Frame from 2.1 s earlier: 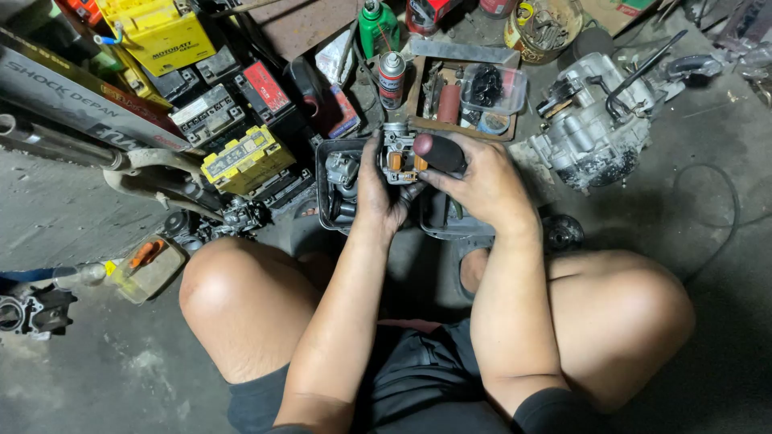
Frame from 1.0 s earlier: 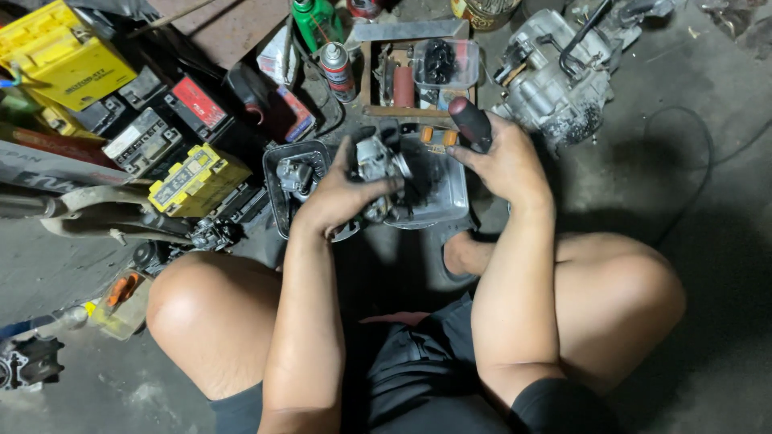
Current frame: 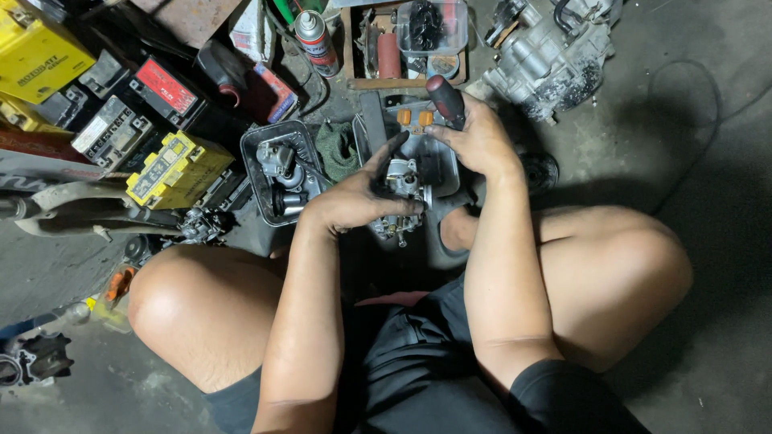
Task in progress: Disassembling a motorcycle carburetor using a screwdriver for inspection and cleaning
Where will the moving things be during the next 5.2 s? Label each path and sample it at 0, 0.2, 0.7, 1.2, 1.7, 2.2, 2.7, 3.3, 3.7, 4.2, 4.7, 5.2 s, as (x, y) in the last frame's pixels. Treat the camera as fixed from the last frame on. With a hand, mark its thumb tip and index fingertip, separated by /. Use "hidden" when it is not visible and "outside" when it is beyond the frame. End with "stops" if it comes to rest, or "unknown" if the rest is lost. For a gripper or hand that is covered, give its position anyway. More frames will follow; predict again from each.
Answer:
left hand: (430, 209)/(405, 135) (432, 209)/(405, 134) (435, 199)/(400, 133) (434, 196)/(396, 132) (427, 211)/(393, 152) (431, 206)/(404, 137) (417, 196)/(396, 132) (419, 191)/(386, 133) (417, 185)/(384, 132) (430, 203)/(409, 135) (434, 198)/(408, 134) (434, 197)/(401, 140)
right hand: (424, 132)/(430, 109) (423, 136)/(432, 112) (425, 139)/(435, 116) (420, 124)/(427, 106) (422, 125)/(428, 113) (426, 125)/(432, 116) (417, 128)/(419, 125) (414, 138)/(417, 122) (418, 135)/(419, 119) (423, 125)/(426, 112) (424, 126)/(428, 115) (424, 126)/(429, 119)

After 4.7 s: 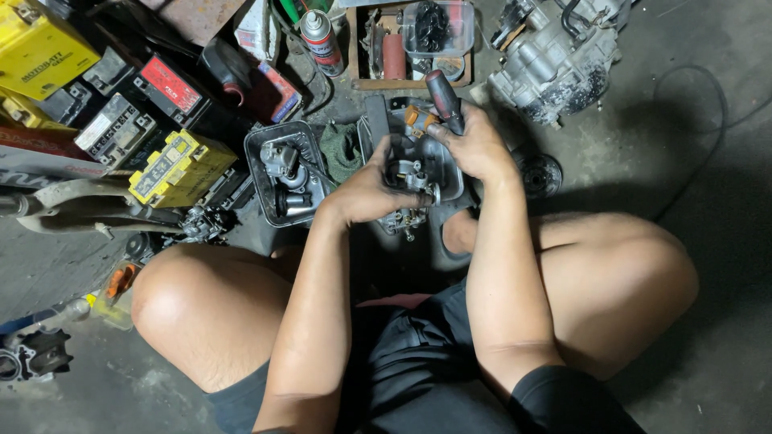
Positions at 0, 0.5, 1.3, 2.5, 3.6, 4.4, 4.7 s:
silver carburetor body: (408, 194) (409, 194) (410, 193) (372, 168) (181, 168) (217, 160) (238, 158)
black and red screwdriver: (446, 105) (447, 106) (449, 105) (442, 86) (280, 127) (254, 102) (258, 92)
orange carburetor float: (417, 119) (418, 120) (420, 119) (400, 100) (265, 209) stops
left hand: (439, 201)/(413, 136) (438, 201)/(406, 142) (443, 202)/(408, 143) (388, 153)/(373, 129) (144, 153)/(156, 161) (170, 154)/(175, 124) (193, 148)/(205, 132)
right hand: (429, 128)/(433, 117) (428, 128)/(434, 121) (432, 128)/(440, 123) (413, 109)/(421, 98) (275, 156)/(289, 140) (230, 142)/(237, 125) (235, 118)/(249, 114)

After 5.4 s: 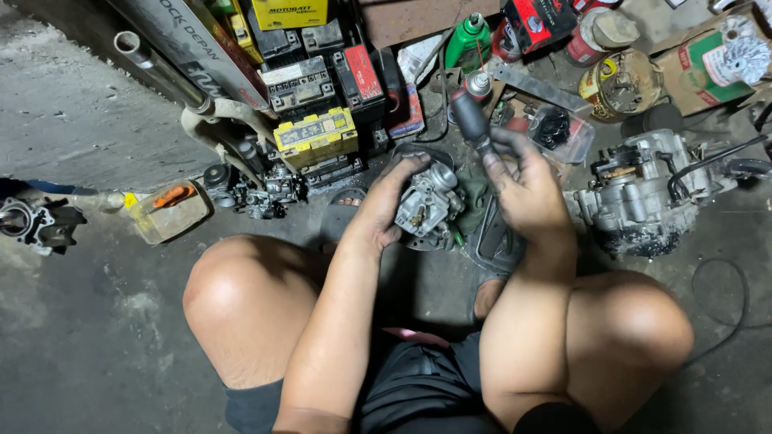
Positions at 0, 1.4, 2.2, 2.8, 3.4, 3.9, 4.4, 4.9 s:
silver carburetor body: (427, 201) (423, 196) (424, 196) (429, 200) (441, 213) (434, 199) (412, 170) (391, 158)
black and red screwdriver: (475, 129) (477, 158) (459, 151) (461, 156) (479, 161) (533, 141) (518, 205) (477, 265)
left hand: (430, 159)/(425, 151) (401, 142)/(417, 152) (399, 131)/(442, 160) (408, 133)/(451, 168) (435, 147)/(465, 186) (409, 138)/(452, 161) (384, 132)/(413, 135) (385, 122)/(358, 135)
right hand: (486, 159)/(491, 133) (548, 135)/(549, 129) (520, 136)/(520, 134) (506, 156)/(518, 148) (476, 163)/(479, 151) (564, 125)/(534, 124) (527, 175)/(501, 153) (462, 230)/(439, 231)

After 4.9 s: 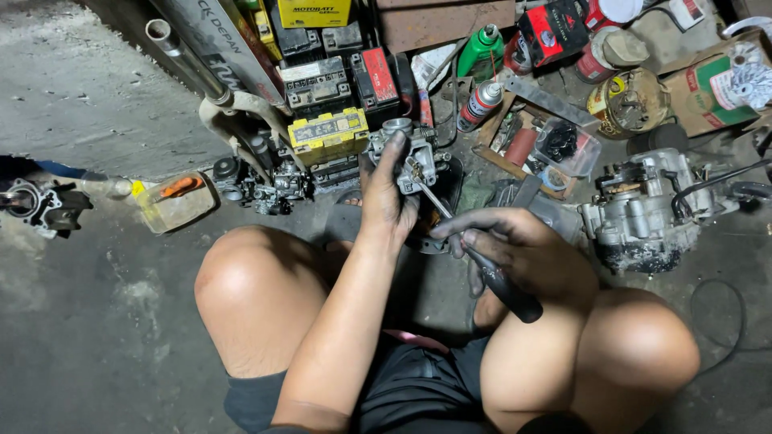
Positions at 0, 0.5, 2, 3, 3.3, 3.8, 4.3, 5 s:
silver carburetor body: (405, 157) (413, 152) (426, 158) (430, 164) (434, 167) (454, 176) stops
black and red screwdriver: (486, 265) (499, 264) (541, 189) (551, 188) (552, 197) (559, 188) (534, 162) (568, 169)
left hand: (403, 121)/(373, 133) (434, 142)/(376, 132) (454, 142)/(395, 142) (458, 158)/(407, 144) (459, 155)/(407, 147) (479, 154)/(443, 150) (469, 159)/(429, 161) (465, 171)/(447, 159)
right hand: (474, 230)/(450, 231) (486, 235)/(462, 236) (498, 188)/(504, 173) (498, 180)/(524, 172) (498, 192)/(514, 181) (523, 177)/(529, 158) (491, 177)/(522, 158) (524, 168)/(607, 148)

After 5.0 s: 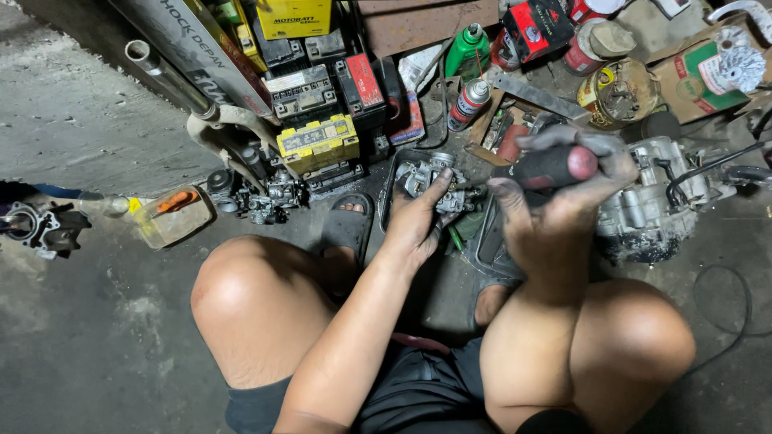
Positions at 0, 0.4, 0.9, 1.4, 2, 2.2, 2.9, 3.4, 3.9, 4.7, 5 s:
black and red screwdriver: (540, 169) (536, 166) (512, 160) (516, 153) (520, 157) (520, 155) (520, 163) (522, 148) (525, 144) (513, 150) (514, 146)
right hand: (498, 170)/(576, 147) (516, 180)/(576, 137) (479, 163)/(535, 125) (477, 162)/(530, 127) (532, 174)/(541, 119) (516, 159)/(547, 111) (487, 167)/(541, 125) (497, 155)/(555, 102) (507, 156)/(555, 111) (488, 162)/(546, 129) (474, 182)/(549, 122)

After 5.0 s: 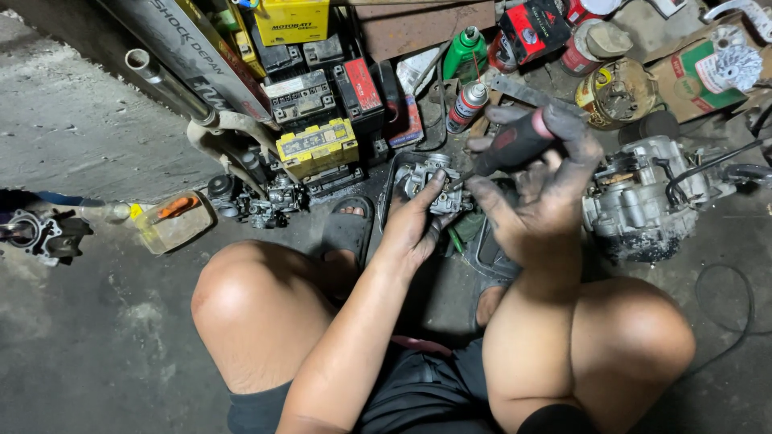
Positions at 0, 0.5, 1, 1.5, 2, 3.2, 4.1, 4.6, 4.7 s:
silver carburetor body: (437, 186) (437, 184) (430, 180) (422, 175) stops
black and red screwdriver: (509, 147) (521, 148) (548, 143) (479, 143) (473, 145) (468, 142) (452, 153) (446, 154) (449, 145)
left hand: (443, 175)/(430, 163) (450, 169)/(413, 171) (436, 161)/(402, 169) (433, 144)/(378, 168) (431, 150)/(377, 170) (429, 155)/(380, 175) (426, 151)/(389, 171) (422, 166)/(420, 164) (423, 162)/(420, 160)
right hand: (471, 183)/(543, 123) (488, 167)/(491, 142) (477, 162)/(505, 145) (452, 187)/(467, 163) (452, 185)/(459, 159) (443, 188)/(460, 161) (446, 185)/(460, 161) (444, 184)/(456, 165) (433, 188)/(459, 165)

